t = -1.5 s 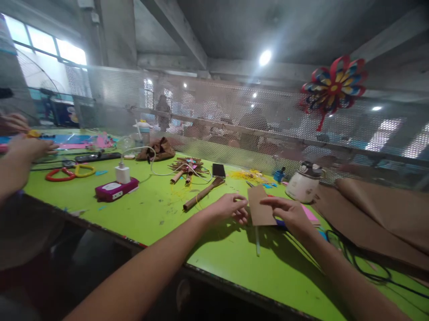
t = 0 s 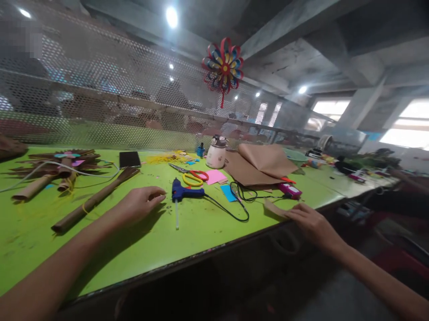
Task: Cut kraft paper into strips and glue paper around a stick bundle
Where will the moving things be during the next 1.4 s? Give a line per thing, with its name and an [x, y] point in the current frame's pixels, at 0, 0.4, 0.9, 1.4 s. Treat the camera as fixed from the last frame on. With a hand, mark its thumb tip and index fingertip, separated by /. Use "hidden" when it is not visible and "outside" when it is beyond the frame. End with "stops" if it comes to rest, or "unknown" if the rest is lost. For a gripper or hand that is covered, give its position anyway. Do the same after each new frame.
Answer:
small kraft paper strip: [276, 210] [275, 197] [272, 202] [274, 198]
right hand: [298, 218]/[283, 215] [289, 203]/[279, 202] [287, 204]/[279, 204] [289, 204]/[286, 206]

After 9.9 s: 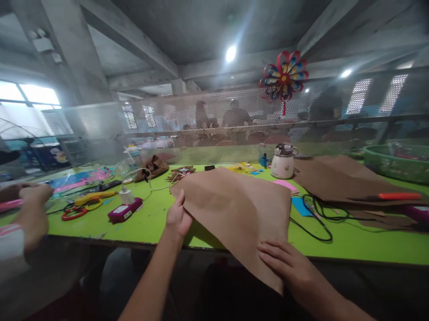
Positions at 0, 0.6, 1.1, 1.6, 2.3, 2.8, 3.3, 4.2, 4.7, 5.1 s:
large kraft paper sheet: [236, 217] [229, 218] [228, 216] [226, 214] [232, 210] [239, 208] [252, 228] [246, 216] [243, 211] [243, 210]
left hand: [186, 191]/[195, 186] [174, 207]/[177, 197] [181, 210]/[181, 199] [180, 210]/[179, 194] [181, 197]/[186, 183] [189, 229]/[187, 223] [247, 265]/[247, 288] [219, 239]/[233, 235] [217, 242]/[230, 244] unknown
right hand: [280, 264]/[259, 257] [285, 271]/[267, 260] [285, 271]/[267, 260] [287, 271]/[267, 258] [279, 269]/[263, 255] [310, 220]/[295, 210] outside/[270, 281] [323, 278]/[303, 264] [309, 251]/[297, 243] [294, 226]/[301, 235]

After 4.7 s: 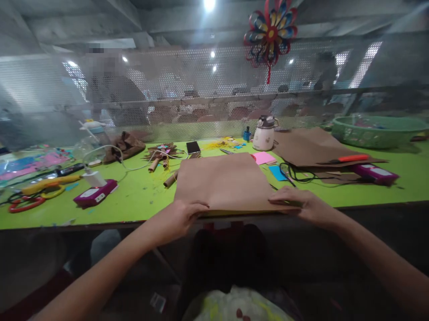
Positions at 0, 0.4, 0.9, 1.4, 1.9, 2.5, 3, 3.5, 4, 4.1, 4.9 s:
right hand: [280, 209]/[271, 204] [270, 191]/[275, 197] [268, 190]/[281, 198] [270, 190]/[284, 200] [269, 192]/[282, 199] [273, 190]/[280, 198] [272, 193]/[282, 199] stops

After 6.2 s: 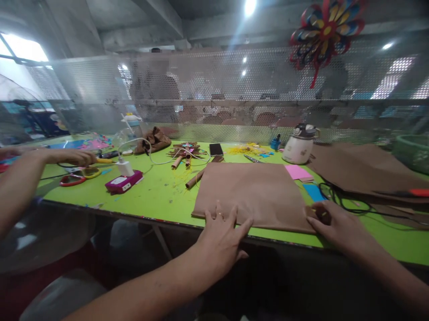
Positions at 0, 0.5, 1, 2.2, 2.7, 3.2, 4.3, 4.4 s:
left hand: [245, 256]/[252, 218] [241, 253]/[253, 218] [239, 249]/[252, 216] [241, 247]/[253, 218] [247, 255]/[255, 219] [233, 264]/[232, 221] [212, 229]/[205, 214] [222, 221]/[214, 216]
right hand: [308, 215]/[311, 210] [261, 243]/[254, 220] [259, 252]/[254, 216] [320, 258]/[315, 227] [268, 261]/[260, 228] [270, 257]/[260, 229] [313, 254]/[315, 225] [311, 252]/[314, 224]

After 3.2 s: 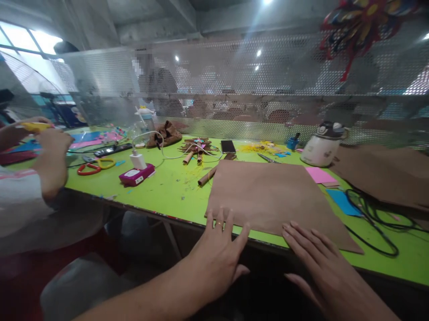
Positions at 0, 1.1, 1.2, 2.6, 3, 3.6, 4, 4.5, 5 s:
large kraft paper sheet: [271, 200] [267, 192] [269, 191] [267, 192] [265, 189] [267, 192] [269, 194] [272, 193] [274, 196]
left hand: [249, 271]/[248, 224] [228, 231]/[220, 214] [239, 223]/[229, 217] [307, 222]/[289, 208] [303, 217]/[290, 207] [300, 215]/[296, 211] [303, 221]/[300, 229] [344, 285]/[351, 246] [339, 291]/[346, 239]
right hand: [291, 268]/[281, 237] [343, 271]/[346, 238] [341, 268]/[345, 236] unknown

